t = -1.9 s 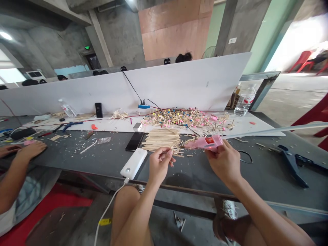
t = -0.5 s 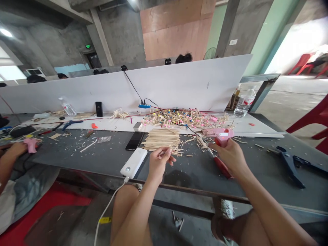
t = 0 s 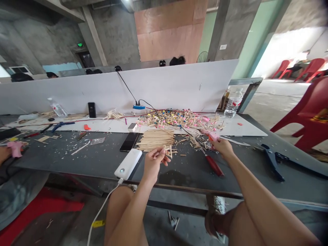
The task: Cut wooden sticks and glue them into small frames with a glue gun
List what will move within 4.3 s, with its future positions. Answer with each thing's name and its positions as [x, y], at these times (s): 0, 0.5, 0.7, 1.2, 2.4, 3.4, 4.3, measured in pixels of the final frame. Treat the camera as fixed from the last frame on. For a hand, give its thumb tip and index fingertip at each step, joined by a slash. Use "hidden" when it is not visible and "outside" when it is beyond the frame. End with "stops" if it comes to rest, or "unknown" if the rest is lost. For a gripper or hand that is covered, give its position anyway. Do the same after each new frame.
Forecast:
right hand: [210, 139]/[211, 145] [178, 156]/[175, 151] [168, 160]/[163, 155] [171, 155]/[168, 159] [173, 153]/[170, 157] stops

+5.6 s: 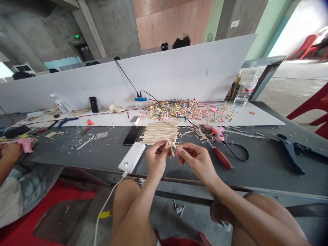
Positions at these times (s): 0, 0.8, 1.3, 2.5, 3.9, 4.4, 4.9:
small wooden stick frame: [172, 145] [168, 144] [168, 146] [185, 141] stops
left hand: [171, 145]/[170, 143] [168, 142]/[167, 140] [170, 147]/[170, 142] [171, 143]/[167, 155] [178, 148]/[177, 148] [176, 145]/[174, 149] [175, 147]/[172, 154]
right hand: [178, 149]/[176, 152] [179, 149]/[177, 151] [181, 148]/[180, 147] [190, 138]/[190, 140] stops

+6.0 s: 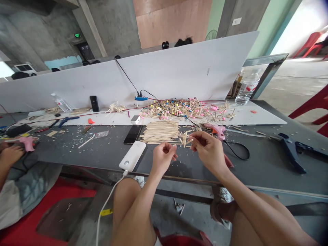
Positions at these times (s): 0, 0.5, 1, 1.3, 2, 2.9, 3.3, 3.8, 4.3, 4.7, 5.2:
small wooden stick frame: [184, 139] [185, 139] [185, 139] [185, 139] [183, 142] [176, 146] [176, 146] [176, 148] [175, 148] [172, 145] [168, 145]
left hand: [177, 145]/[174, 151] [176, 146]/[174, 152] [176, 145]/[174, 152] [175, 143]/[175, 148] [177, 143]/[178, 149] [174, 144]/[173, 142] [175, 145]/[173, 143] [177, 146]/[176, 145] [176, 146]/[175, 144] [173, 145]/[173, 144] [170, 146]/[171, 144]
right hand: [190, 137]/[190, 138] [190, 137]/[190, 138] [190, 137]/[190, 138] [191, 137]/[190, 138] [188, 140]/[188, 141] [180, 151]/[177, 147] [180, 150]/[178, 154] [179, 151]/[179, 156] [179, 153]/[178, 156] [219, 130]/[223, 132] unknown

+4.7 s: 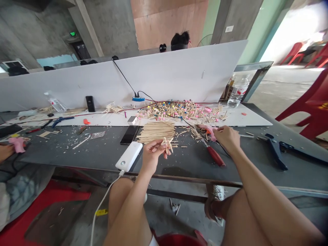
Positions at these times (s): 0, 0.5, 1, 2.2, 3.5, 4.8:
pink hot glue gun: [210, 131] [209, 128] [208, 124] [199, 134] [201, 130] [190, 134]

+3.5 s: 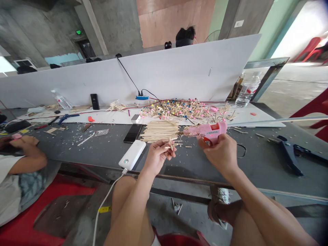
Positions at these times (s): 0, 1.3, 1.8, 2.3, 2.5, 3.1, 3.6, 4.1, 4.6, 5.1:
pink hot glue gun: [209, 131] [196, 134] [205, 135] [218, 130] [220, 131] stops
left hand: [172, 147]/[174, 143] [171, 146]/[172, 144] [168, 145]/[169, 143] [166, 141]/[166, 141] [166, 140]/[165, 140] [172, 144]/[171, 142] [171, 145]/[171, 142] [169, 146]/[169, 144] [171, 146]/[172, 144] [171, 146]/[172, 145]
right hand: [200, 138]/[213, 146] [195, 143]/[199, 134] [205, 132]/[207, 132] [219, 127]/[225, 123] [196, 135]/[195, 134] [179, 149]/[175, 147] [180, 146]/[180, 153] [175, 147]/[176, 154] stops

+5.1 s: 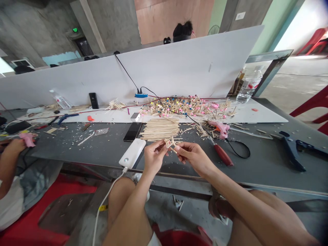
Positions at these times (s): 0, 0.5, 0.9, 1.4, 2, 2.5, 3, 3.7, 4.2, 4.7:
small wooden stick frame: [171, 144] [168, 143] [161, 146] [158, 151] stops
left hand: [171, 144]/[172, 143] [166, 144]/[162, 141] [159, 146]/[155, 144] [157, 151]/[154, 150] [154, 152]/[155, 152] [153, 152]/[154, 152] [153, 152]/[154, 152] [154, 153]/[155, 152] [151, 153]/[153, 151] [167, 165]/[170, 165]
right hand: [175, 147]/[175, 153] [171, 148]/[172, 147] [167, 152]/[167, 151] [165, 153]/[163, 152] [165, 153]/[163, 153] [165, 151]/[163, 152] [165, 152]/[163, 152] [165, 151]/[162, 151] [168, 145]/[165, 150] [169, 144]/[166, 147]

